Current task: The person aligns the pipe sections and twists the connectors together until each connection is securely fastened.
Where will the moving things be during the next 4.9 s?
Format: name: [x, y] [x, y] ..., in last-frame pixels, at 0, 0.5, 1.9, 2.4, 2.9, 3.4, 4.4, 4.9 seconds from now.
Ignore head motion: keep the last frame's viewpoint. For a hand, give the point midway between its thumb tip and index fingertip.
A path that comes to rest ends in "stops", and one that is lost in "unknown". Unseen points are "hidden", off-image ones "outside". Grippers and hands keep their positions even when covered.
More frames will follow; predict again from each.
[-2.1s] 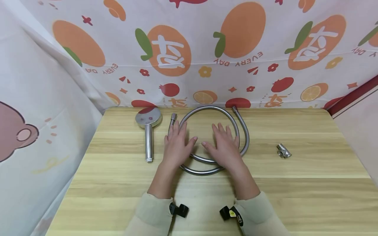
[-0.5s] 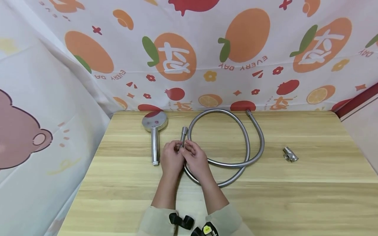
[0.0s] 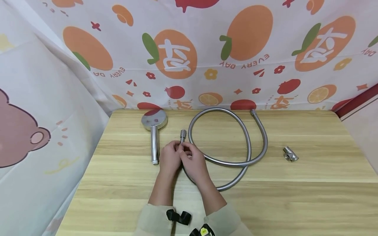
chrome handheld shower head: [154, 131] [154, 131] [158, 127] [155, 127] [151, 125] [142, 126] [148, 122] [147, 121]
left hand: [171, 143] [174, 141] [149, 136] [151, 135] [145, 131] [139, 128] [144, 126] [147, 127]
right hand: [170, 146] [175, 144] [166, 148] [164, 151] [157, 155] [157, 158] [157, 153] [156, 157]

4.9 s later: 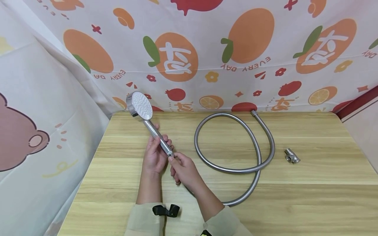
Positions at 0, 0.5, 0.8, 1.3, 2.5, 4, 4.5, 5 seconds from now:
chrome handheld shower head: [148, 123] [148, 123] [147, 124] [148, 123] [155, 122] stops
left hand: [148, 130] [148, 129] [148, 131] [148, 130] [154, 131] [157, 134] stops

